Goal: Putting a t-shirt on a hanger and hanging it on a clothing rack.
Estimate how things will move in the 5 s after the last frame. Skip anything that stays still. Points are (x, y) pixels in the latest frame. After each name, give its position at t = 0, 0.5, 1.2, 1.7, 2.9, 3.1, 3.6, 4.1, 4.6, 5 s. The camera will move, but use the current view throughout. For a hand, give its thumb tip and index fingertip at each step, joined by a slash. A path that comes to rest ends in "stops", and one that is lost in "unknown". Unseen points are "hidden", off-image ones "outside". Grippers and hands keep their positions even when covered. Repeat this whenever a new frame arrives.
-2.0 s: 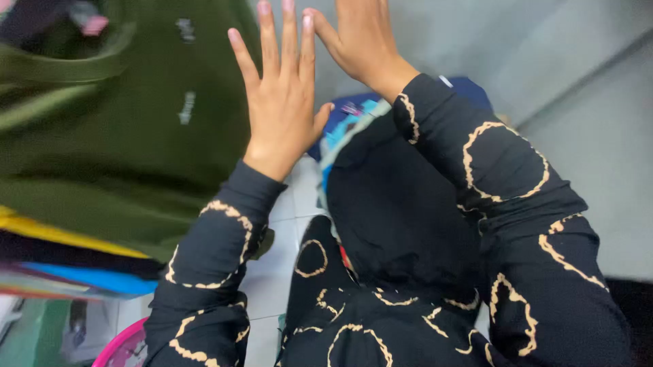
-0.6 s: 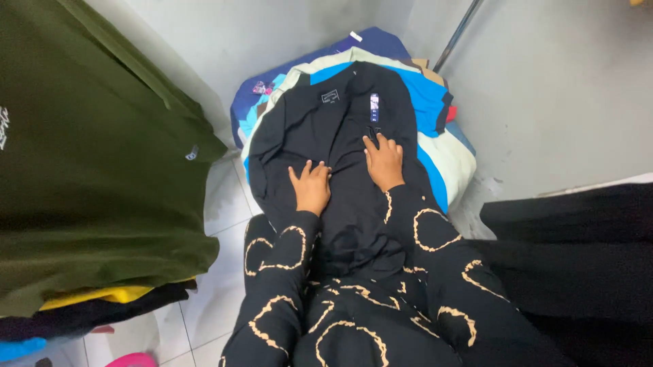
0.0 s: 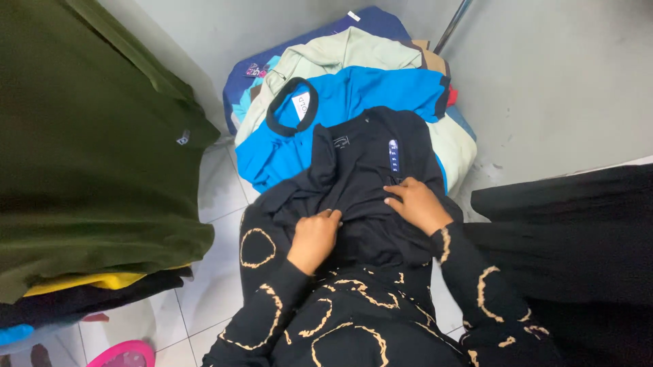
black t-shirt: (355, 194) (351, 191) (348, 160) (345, 162) (351, 175) stops
left hand: (337, 223)/(334, 217) (298, 176)/(284, 166) (260, 134)/(250, 126) (306, 213)/(302, 196) (272, 136)/(265, 127) (265, 129)/(261, 124) (322, 180)/(299, 151) (326, 186)/(297, 148) (330, 168)/(305, 137) (333, 167)/(311, 137)
right hand: (388, 199)/(386, 187) (408, 140)/(417, 128) (414, 98)/(425, 87) (421, 152)/(432, 145) (383, 140)/(396, 114) (383, 141)/(396, 114) (384, 140)/(399, 114) (377, 140)/(397, 114) (368, 122)/(381, 116) (392, 115)/(394, 115)

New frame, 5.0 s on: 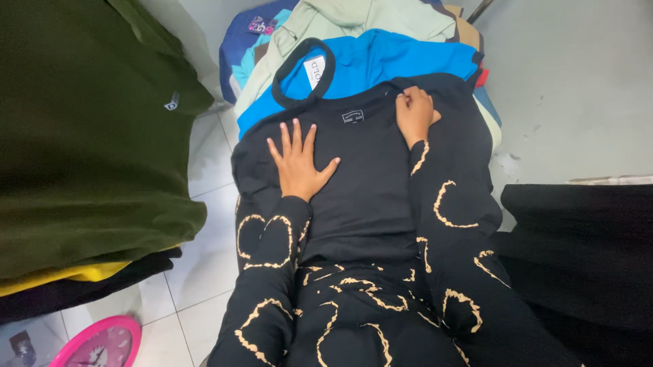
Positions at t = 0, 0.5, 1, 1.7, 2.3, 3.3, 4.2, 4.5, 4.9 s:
black t-shirt: (362, 170) (361, 170) (362, 169) (359, 172) (358, 172) (359, 181) stops
left hand: (337, 160)/(312, 125) (335, 159)/(317, 127) (334, 158)/(317, 128) (332, 157)/(313, 127) (336, 163)/(317, 131) (343, 193)/(322, 159) (328, 172)/(303, 140) (318, 155)/(292, 126) (317, 154)/(291, 126)
right hand: (400, 96)/(403, 96) (413, 100)/(414, 96) (401, 99)/(400, 84) (370, 107)/(393, 80) (343, 158)/(358, 125) (335, 185)/(343, 152) (326, 176)/(325, 146) (317, 173)/(317, 141) (325, 205)/(329, 170)

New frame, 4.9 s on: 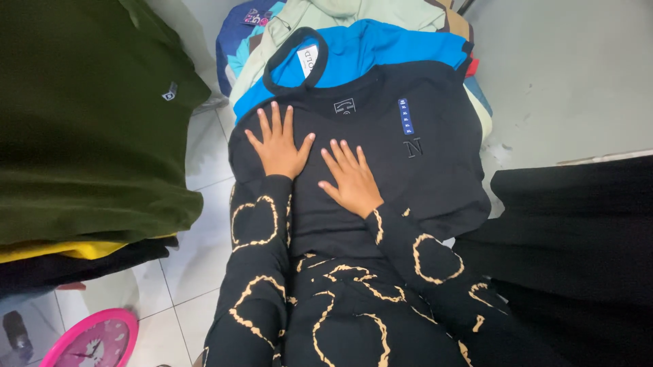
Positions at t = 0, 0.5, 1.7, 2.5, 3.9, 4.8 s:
left hand: (313, 134)/(289, 106) (309, 132)/(286, 104) (373, 153)/(362, 124) (407, 167)/(389, 124) (385, 172)/(370, 133) (372, 180)/(350, 144)
right hand: (320, 184)/(325, 149) (312, 148)/(319, 118) (365, 140)/(377, 114) (395, 121)/(412, 93) (388, 108)/(414, 74) (356, 155)/(369, 127)

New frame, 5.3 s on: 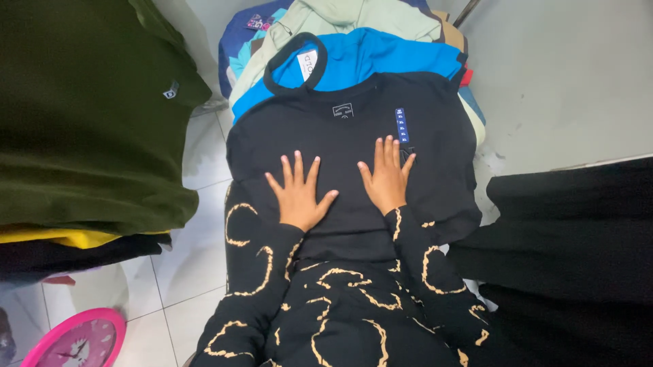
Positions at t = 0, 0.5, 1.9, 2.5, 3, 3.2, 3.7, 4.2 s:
left hand: (338, 193)/(319, 158) (345, 196)/(325, 157) (310, 181)/(287, 150) (342, 154)/(323, 125) (337, 164)/(318, 133) (328, 181)/(310, 149) (334, 159)/(327, 133) (331, 187)/(318, 155)
right hand: (359, 164)/(379, 139) (326, 181)/(335, 150) (327, 177)/(338, 146) (339, 144)/(356, 118) (345, 152)/(362, 124) (351, 170)/(366, 142) (339, 152)/(345, 127) (343, 177)/(353, 148)

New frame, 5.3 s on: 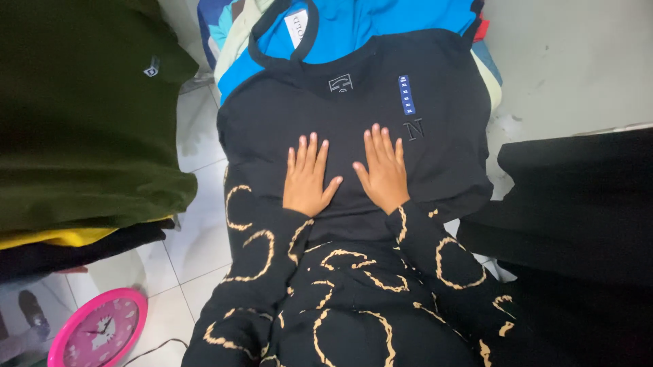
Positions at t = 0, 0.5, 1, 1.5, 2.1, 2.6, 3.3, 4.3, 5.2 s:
black t-shirt: (353, 141) (350, 143) (354, 148) (354, 152) (353, 152) (352, 154) (352, 152) (351, 158) (348, 160)
left hand: (341, 176)/(323, 140) (347, 124)/(318, 86) (322, 145)/(292, 111) (385, 125)/(366, 85) (350, 125)/(334, 90) (328, 138)/(298, 106) (326, 170)/(307, 137) (292, 142)/(262, 119) (295, 144)/(260, 118)
right hand: (355, 162)/(369, 131) (376, 103)/(404, 74) (413, 128)/(446, 100) (373, 95)/(400, 61) (352, 109)/(378, 76) (348, 130)/(370, 98) (337, 168)/(348, 133) (287, 129)/(276, 97) (307, 153)/(320, 120)

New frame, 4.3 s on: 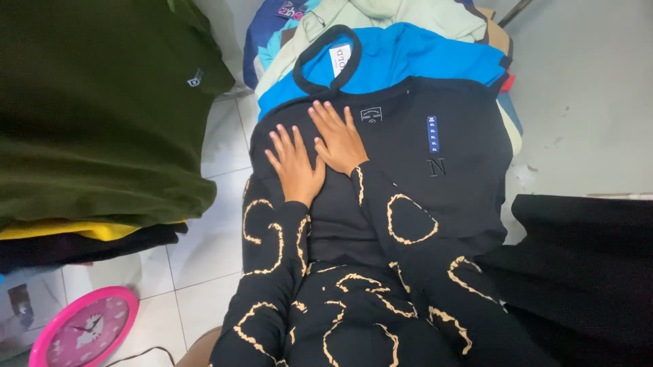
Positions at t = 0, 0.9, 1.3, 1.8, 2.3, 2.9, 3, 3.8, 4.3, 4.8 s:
left hand: (320, 153)/(294, 128) (322, 155)/(291, 127) (320, 154)/(289, 127) (348, 173)/(327, 141) (365, 187)/(350, 151) (360, 183)/(354, 154) (359, 184)/(356, 156) (368, 191)/(361, 159) (329, 165)/(308, 140) (350, 157)/(340, 130)
right hand: (317, 140)/(310, 109) (333, 164)/(349, 134) (339, 173)/(354, 142) (360, 164)/(378, 137) (362, 165)/(379, 138) (361, 168)/(369, 144) (361, 169)/(366, 145) (363, 177)/(372, 151) (460, 155)/(479, 143) (439, 147)/(438, 138)

